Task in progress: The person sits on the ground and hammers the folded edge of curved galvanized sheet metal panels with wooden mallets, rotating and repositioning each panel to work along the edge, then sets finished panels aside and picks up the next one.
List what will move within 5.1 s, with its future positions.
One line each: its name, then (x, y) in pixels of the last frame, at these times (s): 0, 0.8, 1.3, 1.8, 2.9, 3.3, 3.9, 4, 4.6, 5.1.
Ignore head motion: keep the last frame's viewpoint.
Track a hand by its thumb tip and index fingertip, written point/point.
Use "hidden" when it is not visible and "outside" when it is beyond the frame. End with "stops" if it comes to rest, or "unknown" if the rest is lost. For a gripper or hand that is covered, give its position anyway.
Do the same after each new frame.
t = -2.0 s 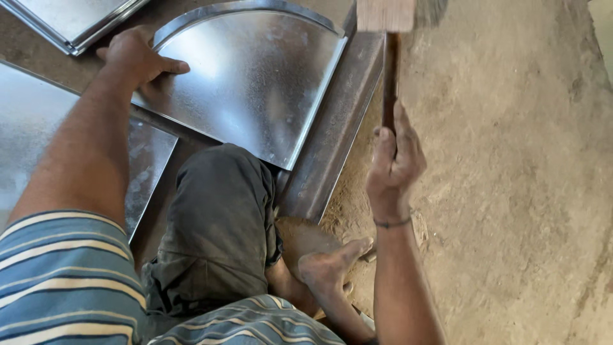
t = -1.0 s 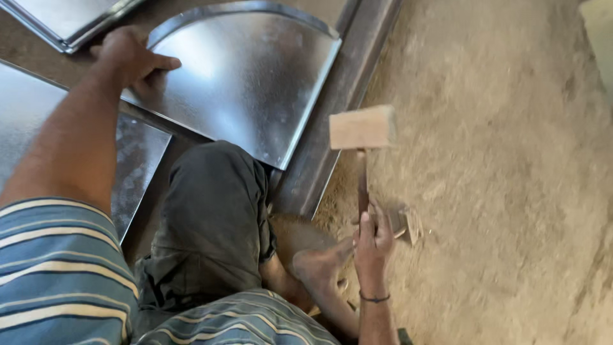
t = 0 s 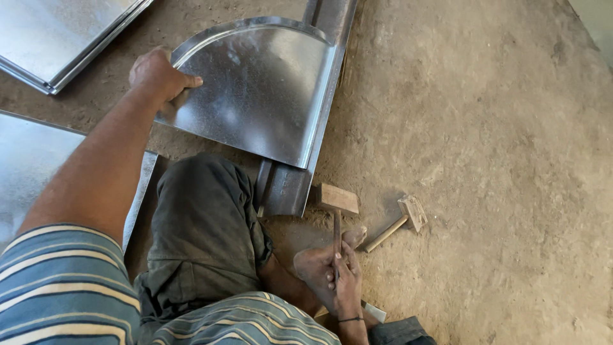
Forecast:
quarter-circle galvanized metal panel: (256, 91) (268, 135) (271, 135) (270, 143) (285, 179) (306, 165) (314, 163) stops
wooden mallet with smooth block head and dark handle: (337, 213) (356, 216) (350, 196) (338, 221) (330, 221) (330, 221) (337, 215) (344, 208) (501, 272) (470, 248)
left hand: (205, 83)/(177, 63) (206, 112)/(178, 113) (215, 116)/(181, 111) (203, 135)/(175, 143) (337, 122)/(345, 96) (359, 136)/(364, 112) (350, 155)/(354, 131) (353, 152)/(357, 129) (363, 145)/(368, 123) (367, 147)/(371, 125)
right hand: (338, 255)/(338, 242) (339, 269)/(340, 268) (334, 247)/(338, 251) (325, 263)/(321, 270) (301, 256)/(294, 252) (300, 249)/(294, 255) (319, 235)/(326, 227) (331, 239)/(341, 226) (440, 264)/(425, 250) (408, 243)/(389, 238)

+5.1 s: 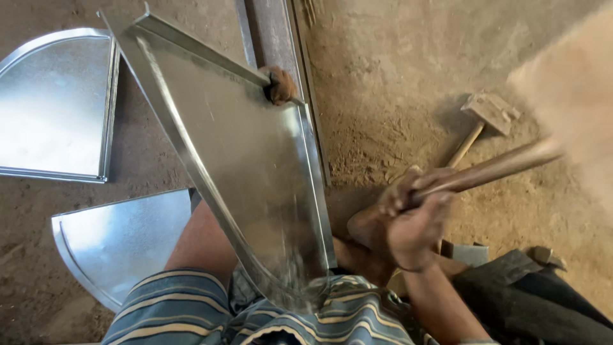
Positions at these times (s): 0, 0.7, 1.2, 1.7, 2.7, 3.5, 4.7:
quarter-circle galvanized metal panel: (241, 155) (241, 161) (244, 160) (240, 145) (244, 84) (249, 93) (258, 117)
wooden mallet with smooth block head and dark handle: (556, 147) (415, 109) (357, 117) (330, 117) (336, 115) (332, 103) (462, 148)
left hand: (296, 103)/(296, 70) (310, 98)/(310, 63) (313, 101)/(314, 68) (310, 105)/(310, 75) (277, 202)/(274, 205) (289, 183)/(281, 182) (290, 178)/(277, 180)
right hand: (422, 187)/(400, 188) (387, 171)/(374, 188) (359, 164)/(349, 173) (323, 182)/(329, 179) (314, 184)/(321, 187) (311, 171)/(322, 173) (410, 217)/(387, 224)

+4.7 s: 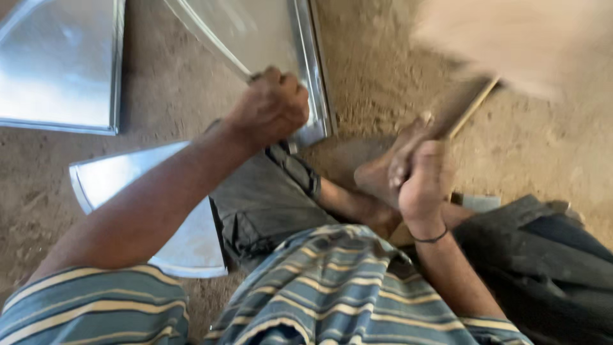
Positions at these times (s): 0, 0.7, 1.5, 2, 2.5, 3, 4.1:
quarter-circle galvanized metal panel: (254, 29) outside outside outside outside outside outside
wooden mallet with smooth block head and dark handle: (484, 72) (441, 104) (376, 94) (352, 60) (377, 84) (465, 33) outside
left hand: (290, 104)/(277, 106) (299, 104)/(291, 107) (298, 116)/(291, 118) (288, 137)/(281, 139) (291, 130)/(282, 131) (296, 136)/(290, 137) (306, 129)/(304, 129)
right hand: (421, 144)/(395, 155) (406, 153)/(391, 169) (364, 140)/(364, 155) (343, 116)/(349, 129) (375, 152)/(370, 163) (412, 113)/(389, 125) (398, 54)/(374, 75)

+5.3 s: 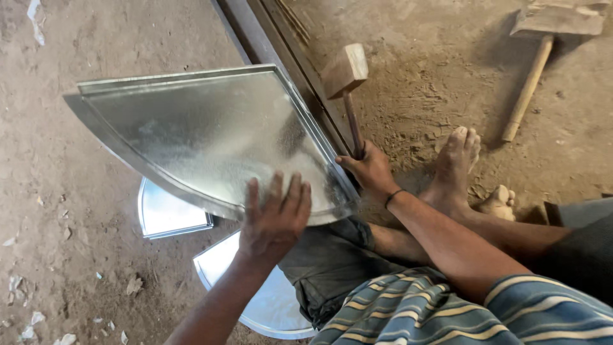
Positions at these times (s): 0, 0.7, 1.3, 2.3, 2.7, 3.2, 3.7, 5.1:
quarter-circle galvanized metal panel: (230, 136) (233, 137) (242, 134) (234, 134) (238, 132) (235, 135) (230, 139) (228, 130)
wooden mallet with smooth block head and dark handle: (346, 91) (354, 87) (338, 98) (352, 52) (327, 59) (377, 79) (478, 90) (419, 150)
left hand: (299, 200)/(300, 189) (310, 216)/(308, 199) (305, 213)/(305, 212) (299, 208)/(299, 204) (297, 208)/(297, 203) (291, 210)/(294, 205) (289, 211)/(291, 209) (281, 196)/(284, 197)
right hand: (337, 159)/(351, 156) (337, 158)/(351, 153) (341, 158)/(351, 159) (355, 100)/(356, 115) (343, 108)/(349, 130) (387, 141)/(383, 153) (420, 165)/(409, 177) (416, 210)/(413, 231)

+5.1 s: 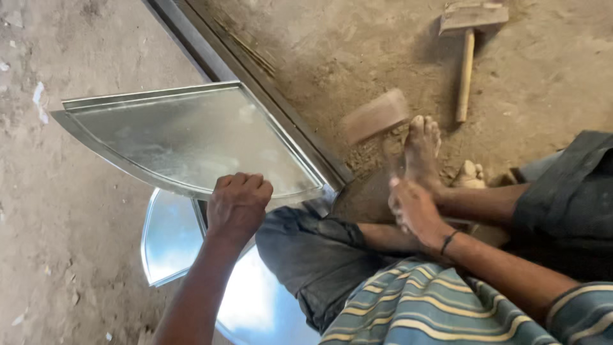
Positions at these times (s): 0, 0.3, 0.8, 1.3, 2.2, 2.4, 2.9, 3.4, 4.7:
quarter-circle galvanized metal panel: (199, 137) (196, 138) (194, 136) (182, 133) (172, 104) (165, 99) (178, 114) (177, 113) (168, 107)
wooden mallet with smooth block head and dark handle: (383, 132) (391, 128) (358, 134) (328, 130) (322, 70) (299, 64) (322, 32) (307, 13) (321, 77)
left hand: (259, 193)/(263, 194) (257, 194)/(261, 193) (258, 195)/(263, 195) (258, 203)/(262, 200) (255, 177)/(258, 172) (253, 180)/(256, 170) (262, 192)/(263, 183) (262, 186)/(262, 180) (250, 177)/(255, 171)
right hand: (395, 189)/(397, 210) (395, 188)/(395, 208) (376, 177)/(376, 191) (345, 168)/(353, 184) (337, 110)/(346, 127) (324, 110)/(328, 120) (325, 85)/(329, 107) (314, 66)/(322, 90) (335, 125)/(341, 138)

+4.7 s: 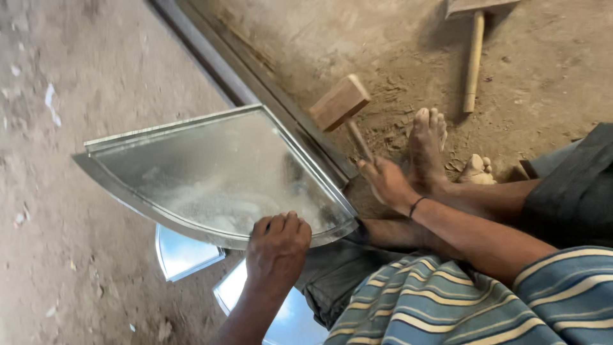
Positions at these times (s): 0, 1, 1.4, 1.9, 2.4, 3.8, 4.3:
quarter-circle galvanized metal panel: (225, 175) (191, 138) (188, 131) (235, 133) (238, 159) (228, 172) (231, 172)
wooden mallet with smooth block head and dark handle: (348, 120) (381, 126) (360, 150) (378, 142) (364, 147) (338, 161) (334, 163)
left hand: (297, 231)/(299, 225) (255, 191)/(261, 192) (248, 187)/(256, 188) (249, 189)/(255, 170) (297, 170)/(285, 160) (219, 188)/(205, 213) (216, 189)/(207, 213)
right hand: (362, 165)/(367, 174) (388, 186)/(391, 197) (378, 201)/(385, 204) (392, 192)/(410, 193) (382, 176)/(390, 182) (364, 183)/(373, 192) (357, 184)/(366, 191)

